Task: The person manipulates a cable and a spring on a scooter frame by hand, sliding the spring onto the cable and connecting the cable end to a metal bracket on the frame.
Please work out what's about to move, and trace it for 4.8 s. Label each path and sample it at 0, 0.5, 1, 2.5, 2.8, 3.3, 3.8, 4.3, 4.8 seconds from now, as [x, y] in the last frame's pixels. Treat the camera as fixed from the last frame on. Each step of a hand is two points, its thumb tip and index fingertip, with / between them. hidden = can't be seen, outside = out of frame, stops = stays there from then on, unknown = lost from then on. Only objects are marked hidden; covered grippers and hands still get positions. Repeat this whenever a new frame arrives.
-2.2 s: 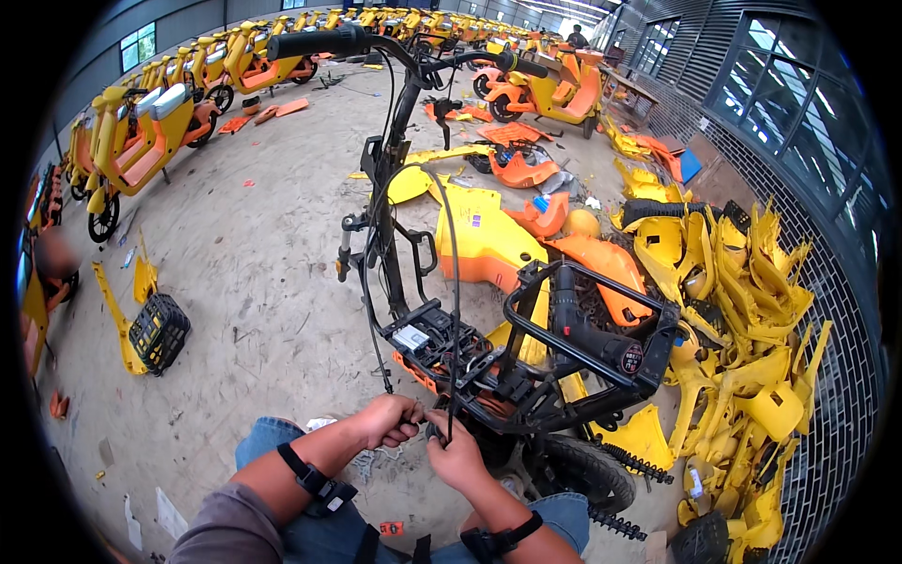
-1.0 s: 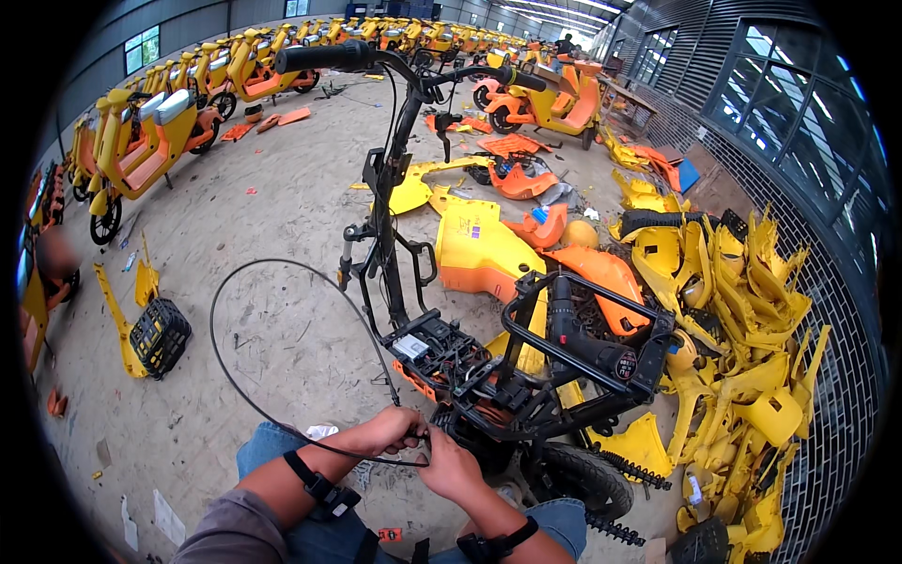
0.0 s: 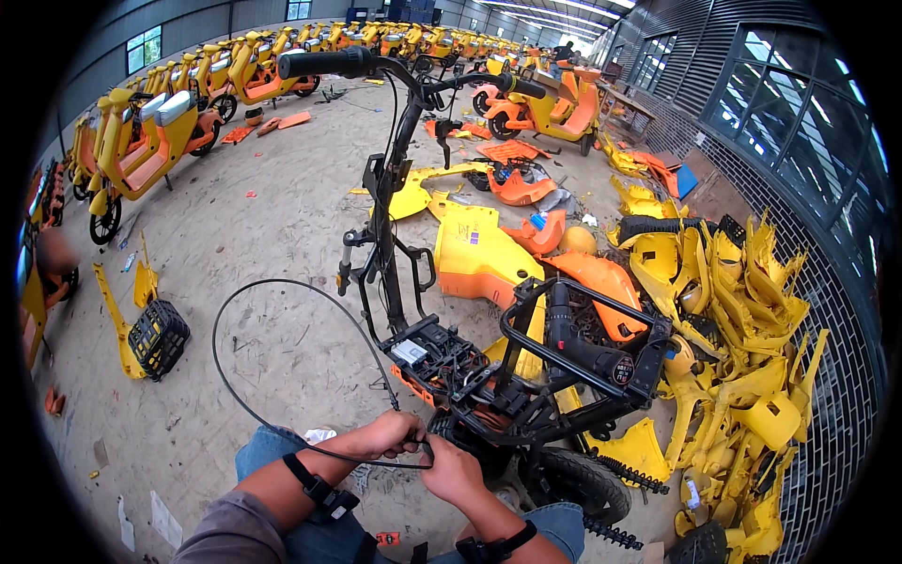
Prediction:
black brake cable: [235, 292] [235, 294] [241, 278] [456, 220] [451, 221] [463, 215] [457, 207] stops
right hand: [427, 461]/[429, 443] [423, 457]/[430, 440] [429, 449]/[433, 437] [435, 439]/[432, 440] [433, 440]/[430, 441] [436, 440]/[433, 438] [431, 447]/[431, 438] stops

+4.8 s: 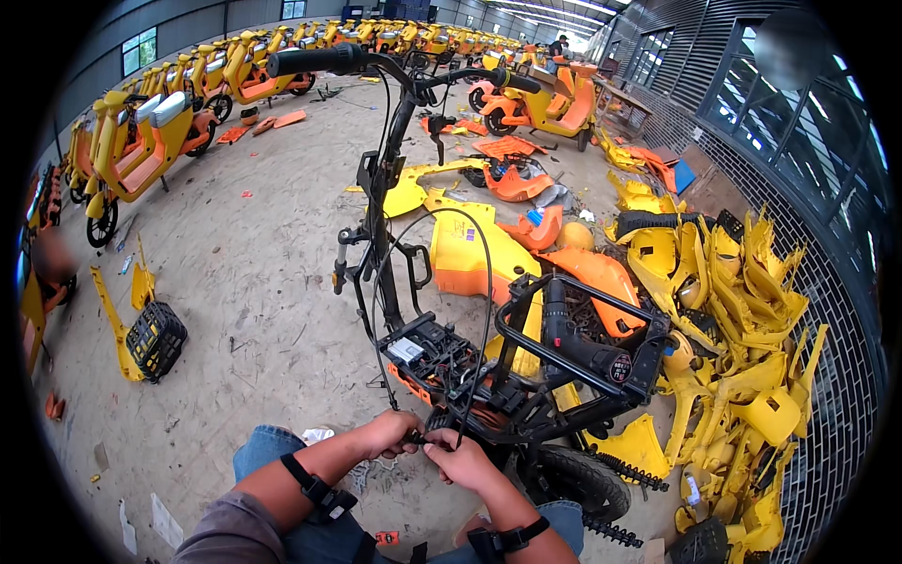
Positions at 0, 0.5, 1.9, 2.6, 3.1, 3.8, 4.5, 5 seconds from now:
black brake cable: [448, 209] [443, 204] [427, 201] [397, 210] [302, 239] [275, 265] [271, 273] [273, 271]
left hand: [417, 426]/[426, 433] [418, 427]/[426, 435] [420, 436]/[428, 445] [424, 442]/[431, 454] [432, 451]/[425, 464] stops
right hand: [427, 448]/[426, 442] [427, 450]/[426, 443] [425, 459]/[426, 449] [424, 467]/[430, 457] stops

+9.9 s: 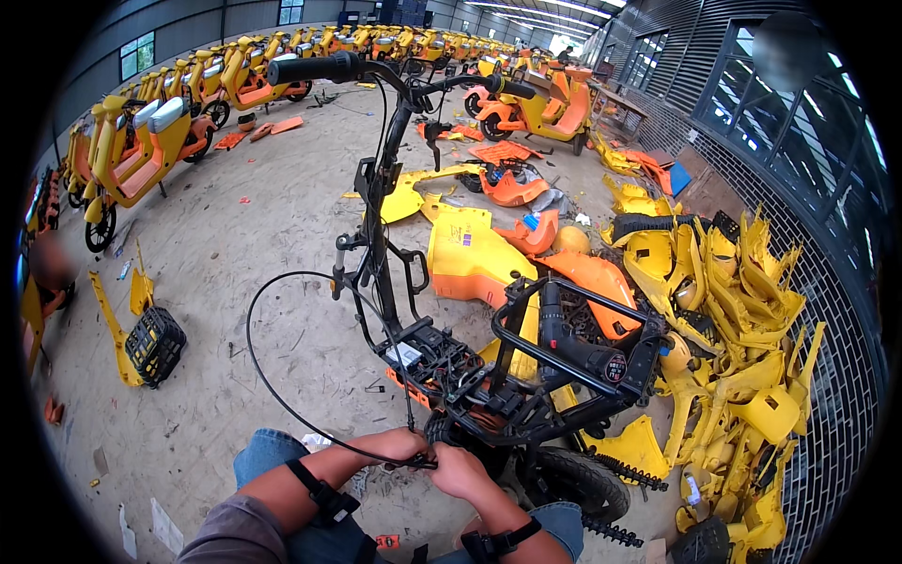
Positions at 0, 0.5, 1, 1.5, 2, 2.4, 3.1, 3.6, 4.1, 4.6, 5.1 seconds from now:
black brake cable: [266, 285] [263, 288] [380, 220] [467, 172] [465, 188] [446, 172] [435, 245] [452, 239] [455, 242] [449, 270] [454, 260]
small metal coil spring: hidden hidden hidden [399, 411] [402, 412] [410, 399] [414, 389] [409, 385] [406, 395] [403, 403] [402, 411]
left hand: [425, 454]/[427, 463] [424, 446]/[428, 455] [422, 449]/[432, 451] [404, 408]/[418, 404] [417, 405]/[425, 406] [437, 414]/[439, 392] [436, 408]/[441, 392] [433, 406]/[438, 388] [427, 414]/[432, 400] [421, 425]/[427, 407] [421, 432]/[430, 416]
right hand: [428, 471]/[434, 460] [440, 465]/[436, 454] [430, 456]/[428, 469] [462, 412]/[450, 408] [438, 417]/[438, 411] [449, 402]/[449, 398] [449, 393]/[443, 405] [453, 386]/[440, 398] [433, 406]/[430, 409] [437, 408]/[424, 427] [440, 419]/[429, 431]

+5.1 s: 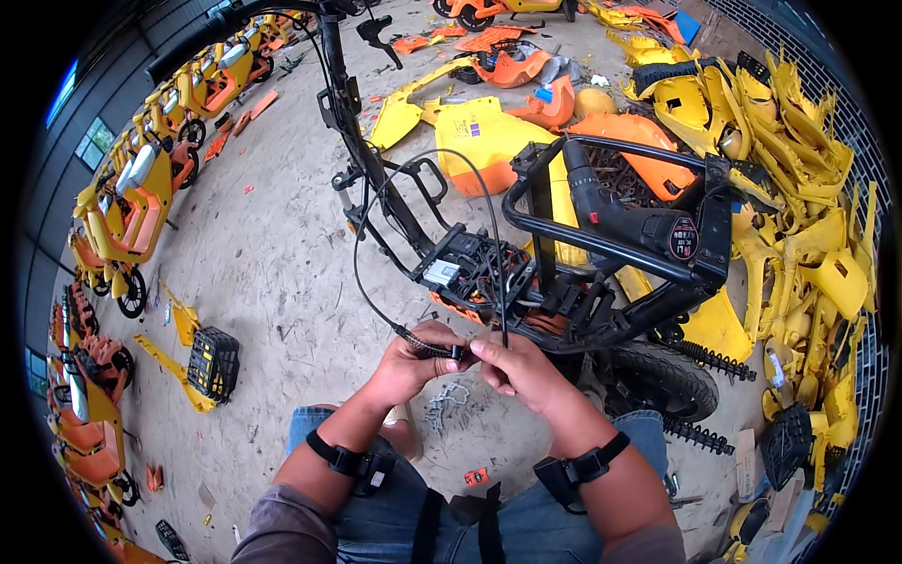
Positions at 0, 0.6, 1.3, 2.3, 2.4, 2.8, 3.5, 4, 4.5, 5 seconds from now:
black brake cable: [437, 149] [439, 144] [415, 156] [378, 191] [374, 183] [357, 232] [400, 202] [401, 144] [394, 165] [397, 145]
small metal coil spring: [430, 350] [443, 347] [440, 342] [465, 332] [464, 329] [451, 330] [437, 325] [438, 336] [428, 331] [458, 327]
left hand: [459, 369]/[465, 347] [468, 365]/[472, 345] [465, 356]/[474, 345] [482, 346]/[493, 343] [479, 346]/[490, 344] [466, 342]/[480, 349] [460, 343]/[478, 340] [457, 348]/[471, 343] [451, 348]/[464, 339] [480, 341]/[490, 331]
right hand: [476, 348]/[468, 365] [480, 346]/[475, 363] [477, 357]/[478, 362] [494, 347]/[500, 351] [493, 342]/[494, 346] [483, 339]/[477, 358] [486, 337]/[475, 363] [468, 355]/[471, 359] [470, 346]/[466, 362] [493, 353]/[496, 350]

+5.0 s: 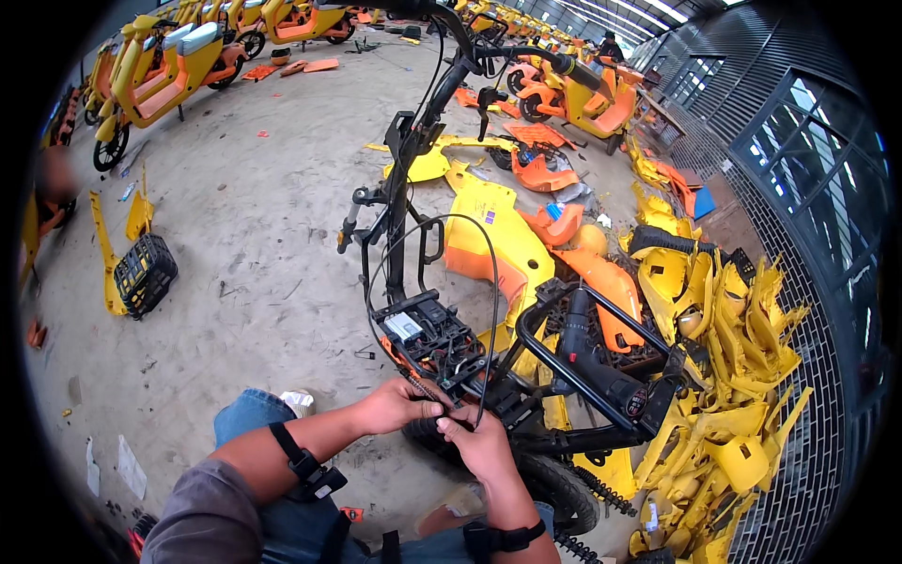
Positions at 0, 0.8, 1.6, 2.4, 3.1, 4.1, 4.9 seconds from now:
black brake cable: [451, 216] [458, 233] [442, 248] [405, 209] [393, 178] [428, 180] [469, 210]
small metal coil spring: [424, 391] [430, 370] [441, 371] [425, 432] [418, 446] [425, 407] [401, 394]
left hand: [440, 410]/[448, 405] [443, 388]/[451, 392] [452, 380]/[455, 387] [417, 383]/[446, 434] [416, 430]/[449, 446] [426, 397]/[449, 414] [406, 391]/[426, 405]
right hand: [442, 423]/[445, 422] [446, 397]/[436, 404] [462, 393]/[456, 407] [451, 448]/[440, 450] [450, 454]/[446, 458] [453, 421]/[449, 425] [426, 409]/[424, 401]

